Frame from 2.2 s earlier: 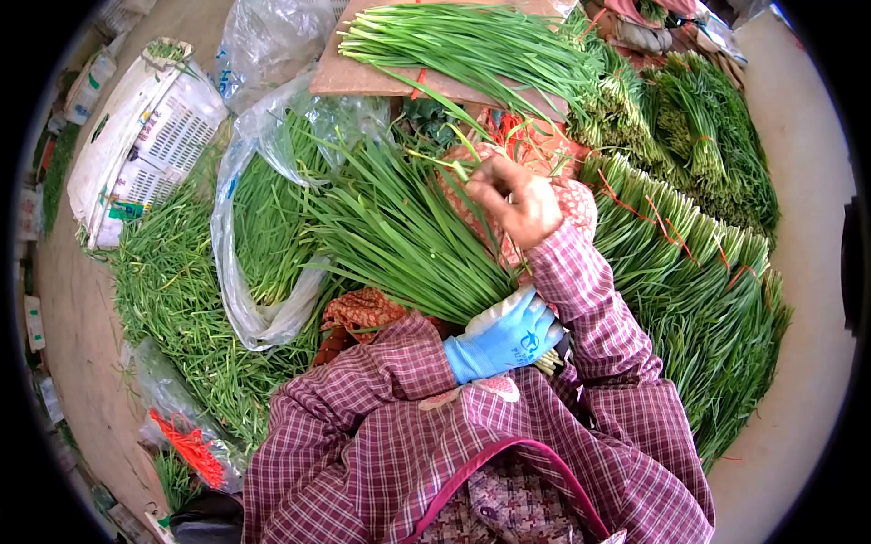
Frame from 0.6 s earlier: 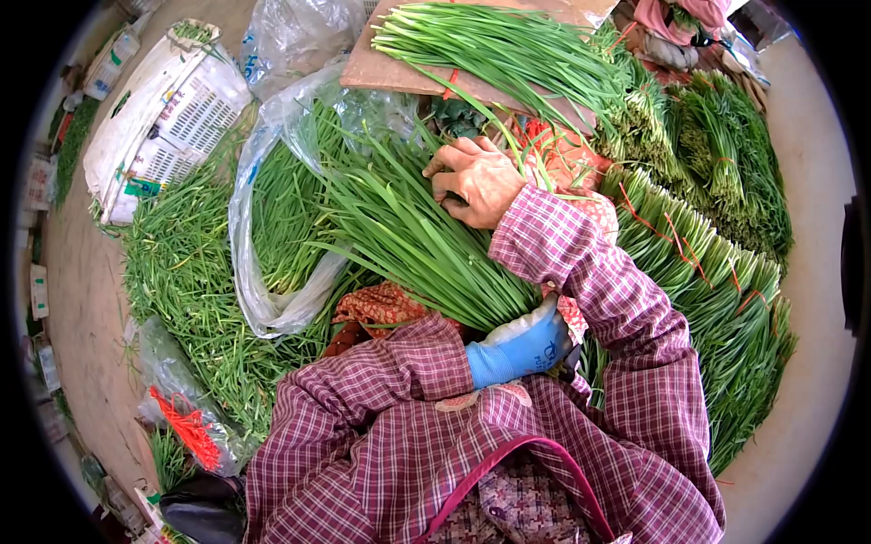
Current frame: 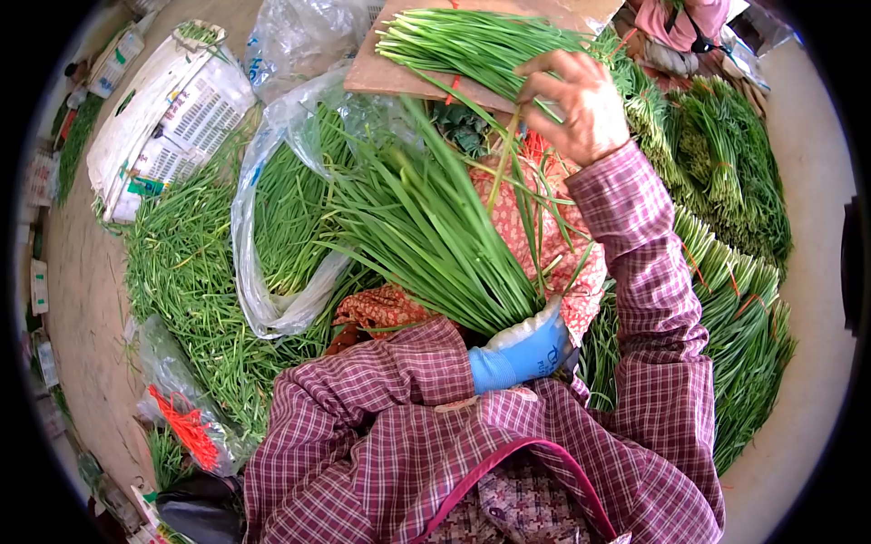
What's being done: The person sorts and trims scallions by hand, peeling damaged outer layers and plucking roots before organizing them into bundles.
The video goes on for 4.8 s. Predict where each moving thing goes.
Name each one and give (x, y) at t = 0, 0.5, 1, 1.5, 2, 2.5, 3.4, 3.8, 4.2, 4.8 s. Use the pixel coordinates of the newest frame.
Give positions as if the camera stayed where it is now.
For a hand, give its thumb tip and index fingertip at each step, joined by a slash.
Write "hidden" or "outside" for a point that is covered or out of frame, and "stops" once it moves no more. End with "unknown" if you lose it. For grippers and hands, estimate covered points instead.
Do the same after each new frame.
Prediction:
left hand: (556, 349)/(551, 340) (546, 353)/(560, 335) (557, 344)/(556, 338) (551, 352)/(555, 339) (548, 333)/(550, 320) (557, 344)/(558, 325) (548, 344)/(557, 324) (541, 342)/(548, 322) (540, 332)/(548, 313) (548, 343)/(548, 334)
right hand: (530, 102)/(533, 99) (516, 126)/(514, 125) (495, 231)/(498, 214) (534, 168)/(543, 158) (447, 214)/(450, 205) (414, 257)/(420, 244) (470, 168)/(471, 167) (413, 207)/(423, 187) (416, 203)/(423, 189) (438, 114)/(461, 101)

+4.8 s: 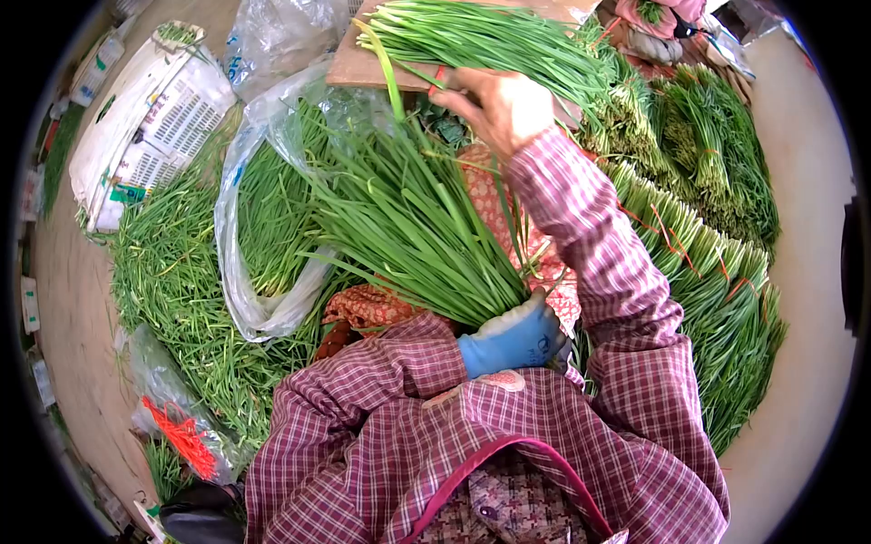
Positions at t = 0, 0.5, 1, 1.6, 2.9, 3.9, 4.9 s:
bunch of green scallions: (429, 242) (419, 248) (427, 251) (410, 246) (413, 248) stops
left hand: (541, 334)/(540, 324) (542, 360)/(552, 336) (543, 341)/(565, 326) (532, 330)/(556, 319) (546, 342)/(561, 328) (538, 330)/(566, 323) (539, 322)/(569, 308)
right hand: (424, 105)/(448, 91) (478, 306)/(467, 297) (479, 256)/(476, 236) (449, 287)/(439, 259) (446, 268)/(445, 260) (452, 285)/(453, 267) (466, 278)/(474, 266)

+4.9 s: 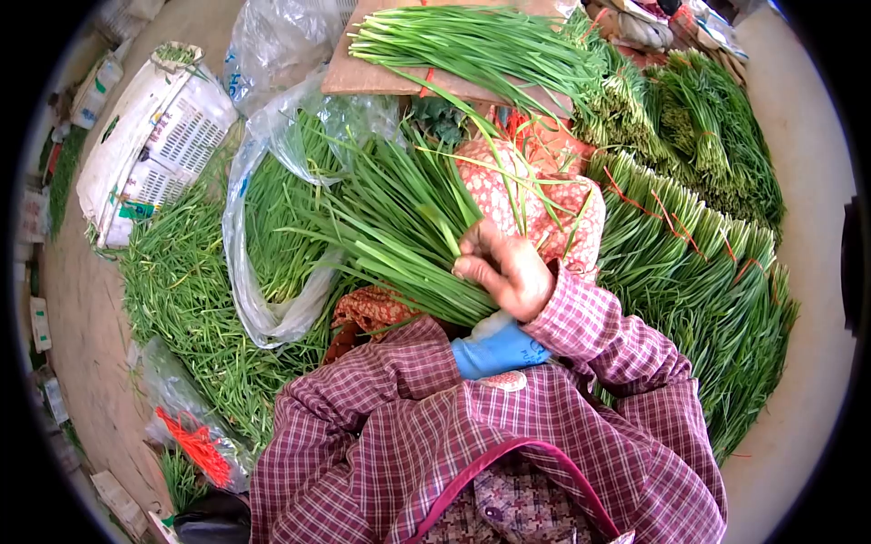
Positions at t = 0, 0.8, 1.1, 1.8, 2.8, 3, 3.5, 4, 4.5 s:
bunch of green scallions: (416, 245) (309, 232) (252, 228) (229, 232) (219, 253) (211, 255) (215, 216) (203, 217) (194, 234)
single scallion stalk: (446, 234) (631, 148) (525, 137) (479, 116) hidden hidden hidden hidden hidden
left hand: (542, 311)/(570, 295) (252, 234)/(235, 191) (115, 231)/(103, 188) (103, 217)/(95, 176) (50, 286)/(35, 250) (42, 293)/(29, 259) (53, 223)/(54, 194) (84, 179)/(84, 148) (53, 239)/(46, 207)
right hand: (462, 267)/(469, 256) (689, 62)/(669, 54) (586, 49)/(568, 46) (490, 78)/(489, 72) (415, 80)/(414, 60) (392, 123)/(388, 115) (303, 216)/(337, 183) (271, 152)/(285, 223) (382, 152)/(385, 129)

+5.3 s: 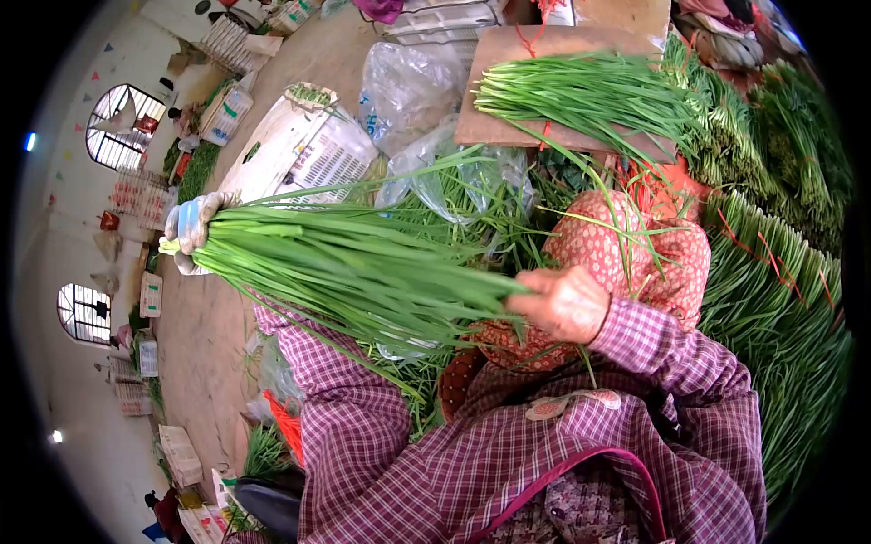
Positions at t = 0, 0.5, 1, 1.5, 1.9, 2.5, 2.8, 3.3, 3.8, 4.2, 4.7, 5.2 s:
bunch of green scallions: (335, 264) (439, 225) (525, 252) (528, 255) (529, 257) (544, 255) (528, 256) (516, 260) (517, 262) (518, 259) (519, 264) (545, 226)
left hand: (178, 258)/(172, 236) (584, 242)/(588, 233) (650, 342)/(646, 338) (654, 339)/(652, 335) (657, 333)/(656, 329) (666, 346)/(667, 342) (672, 336)/(673, 330) (679, 340)/(681, 332) (687, 344)/(690, 335) (686, 341)/(690, 331) (677, 336)/(681, 325) (678, 350)/(683, 337)
right hand: (535, 310)/(512, 304) (606, 187)/(599, 158) (569, 293)/(551, 263) (551, 286)/(546, 274) (551, 266)/(556, 255) (489, 358)/(495, 350) (547, 259)/(539, 248) (525, 218)/(517, 212) (509, 227)/(512, 212) (503, 206)/(512, 201) (479, 233)/(475, 225) (456, 312)/(434, 289)

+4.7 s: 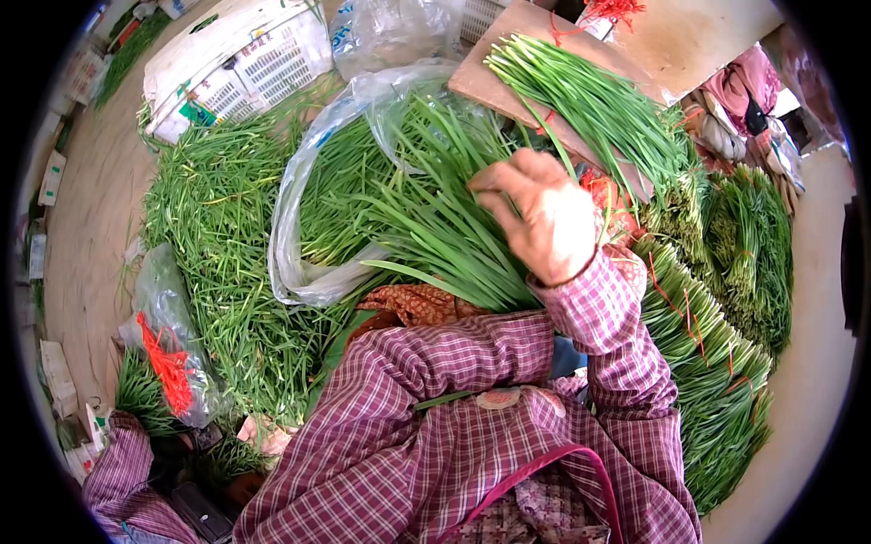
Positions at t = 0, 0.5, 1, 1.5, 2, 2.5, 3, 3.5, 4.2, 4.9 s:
bunch of green scallions: (470, 238) (510, 209) (497, 209) (488, 228) (585, 250) (386, 137) (375, 115) (380, 97) (383, 86) (382, 83)
left hand: (613, 357)/(619, 348) (611, 369)/(618, 359) (614, 355)/(622, 343) (629, 361)/(637, 349) (677, 261)/(683, 243) outside outside outside outside outside
right hand: (490, 200)/(491, 190) (420, 281)/(409, 248) (435, 234)/(439, 226) (479, 184)/(485, 169) (774, 245)/(770, 215) (596, 247)/(589, 241) (516, 190)/(523, 184) (610, 270)/(600, 248) (514, 218)/(527, 218) (491, 202)/(514, 197)

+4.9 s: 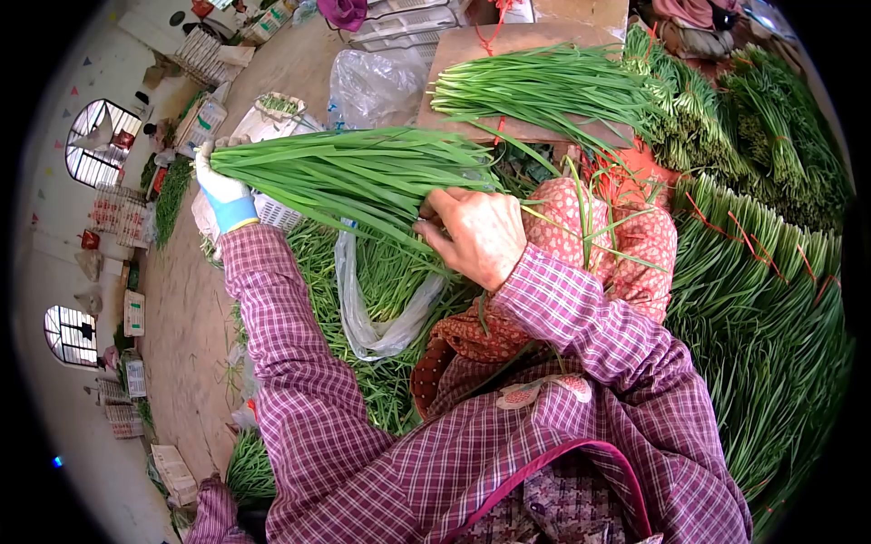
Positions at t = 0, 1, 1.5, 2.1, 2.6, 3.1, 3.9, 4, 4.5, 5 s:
bunch of green scallions: (347, 174) (348, 172) (349, 172) (350, 170) (352, 168) (350, 175) (315, 205) (302, 190) outside (519, 74)
left hand: (208, 143)/(216, 152) (204, 172)/(216, 173) (205, 167)/(215, 170) (204, 172)/(213, 175) (202, 177)/(214, 175) (200, 176)/(215, 174) (177, 173)/(182, 162) (196, 148)/(198, 127) outside (348, 105)/(359, 96)
right hand: (421, 230)/(441, 217) (482, 233)/(495, 231) (402, 281)/(428, 273) (427, 270)/(447, 267) (426, 316)/(442, 295) (464, 237)/(473, 207) (433, 244)/(434, 118) (369, 267)/(362, 87) (499, 15)/outside (512, 90)/(497, 51)

